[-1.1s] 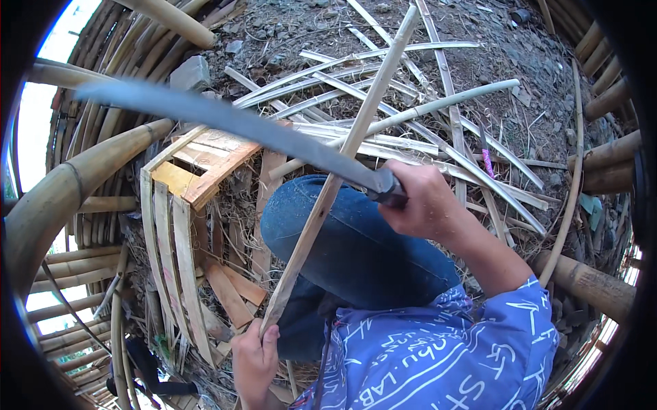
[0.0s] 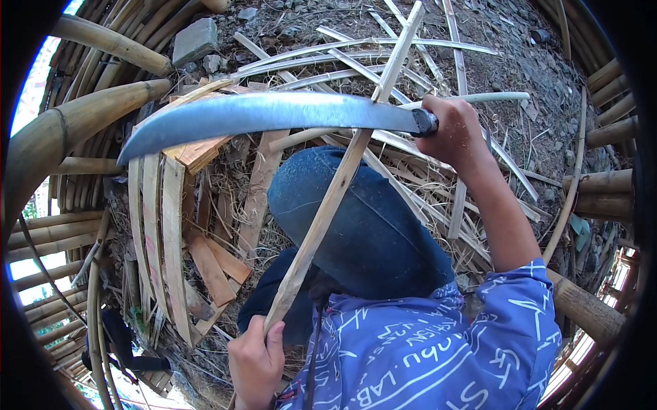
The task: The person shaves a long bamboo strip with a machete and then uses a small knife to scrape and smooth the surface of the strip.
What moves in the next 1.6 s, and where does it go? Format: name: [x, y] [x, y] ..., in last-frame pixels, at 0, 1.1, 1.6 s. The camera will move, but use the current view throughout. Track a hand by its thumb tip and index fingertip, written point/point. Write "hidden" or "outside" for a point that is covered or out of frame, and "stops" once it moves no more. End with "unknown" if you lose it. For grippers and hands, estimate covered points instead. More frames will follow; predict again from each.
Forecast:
machete with curved steel blade: [287, 111] [356, 42] [478, 55]
long flat bamboo strip: [346, 171] [340, 189] [316, 195]
left hand: [281, 317]/[273, 326] [264, 352]/[264, 354] [245, 374]/[244, 372]
right hand: [428, 124]/[429, 114] [450, 82]/[453, 80] [481, 84]/[491, 85]

